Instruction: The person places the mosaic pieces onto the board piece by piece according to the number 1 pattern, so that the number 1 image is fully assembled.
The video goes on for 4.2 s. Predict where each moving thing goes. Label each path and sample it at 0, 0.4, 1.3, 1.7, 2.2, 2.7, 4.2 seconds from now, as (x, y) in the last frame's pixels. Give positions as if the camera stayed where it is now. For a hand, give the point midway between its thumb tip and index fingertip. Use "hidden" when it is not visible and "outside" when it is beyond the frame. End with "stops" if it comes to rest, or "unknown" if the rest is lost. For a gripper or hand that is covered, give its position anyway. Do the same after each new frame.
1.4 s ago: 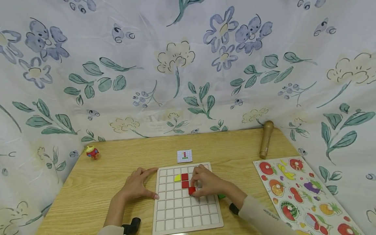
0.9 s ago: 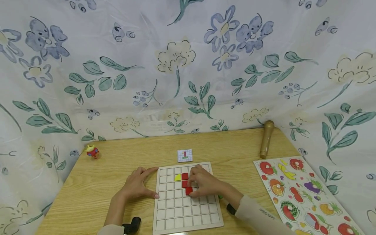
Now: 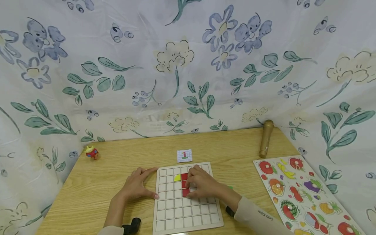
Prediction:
green square mosaic tile: (222, 195) (222, 195) (222, 195) (222, 195) (222, 195) (222, 193) (215, 189)
right hand: (183, 193) (184, 191) (205, 191) (211, 193) (214, 196) (216, 196) (209, 191)

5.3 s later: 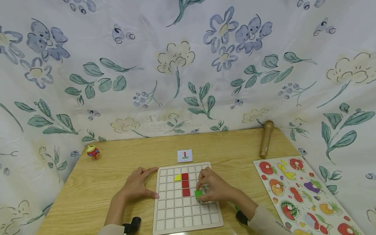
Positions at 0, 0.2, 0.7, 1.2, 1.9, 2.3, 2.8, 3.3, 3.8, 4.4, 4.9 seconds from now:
green square mosaic tile: (199, 194) (197, 194) (189, 199) (183, 201) (180, 203) stops
right hand: (194, 197) (192, 198) (185, 201) (178, 203) (176, 204) (175, 204) (174, 205) (180, 195) (196, 191) (211, 187) (217, 186)

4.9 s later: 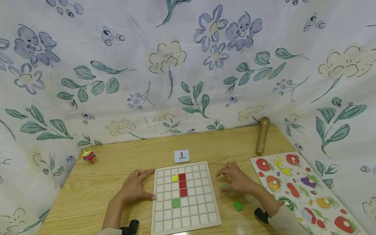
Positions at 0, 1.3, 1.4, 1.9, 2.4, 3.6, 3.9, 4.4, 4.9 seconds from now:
green square mosaic tile: (226, 187) (226, 188) (226, 188) (226, 187) (223, 186) (211, 186) (206, 187) (202, 190) (195, 192)
right hand: (214, 185) (221, 189) (221, 189) (223, 189) (218, 188) (207, 188) (203, 190) (198, 192) (191, 195)

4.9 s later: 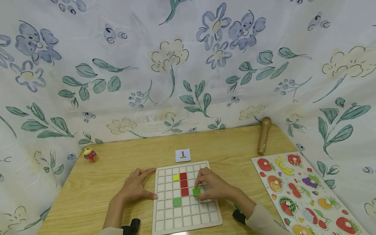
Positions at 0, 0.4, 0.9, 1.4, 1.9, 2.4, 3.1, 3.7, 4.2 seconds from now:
green square mosaic tile: (196, 192) (192, 194) (187, 199) stops
right hand: (193, 195) (189, 197) (184, 201) (182, 202) (182, 202) (187, 202) (207, 198) (218, 195) (228, 197)

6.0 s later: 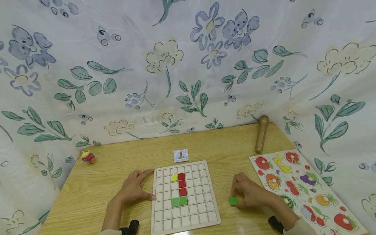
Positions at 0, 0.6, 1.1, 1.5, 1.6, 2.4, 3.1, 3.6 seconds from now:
green square mosaic tile: (233, 201) (228, 198) (221, 196) (216, 196) (214, 196) (203, 197) (194, 197) (193, 198)
right hand: (232, 203) (225, 200) (220, 198) (213, 198) (212, 198) (201, 199) (192, 199) (190, 200)

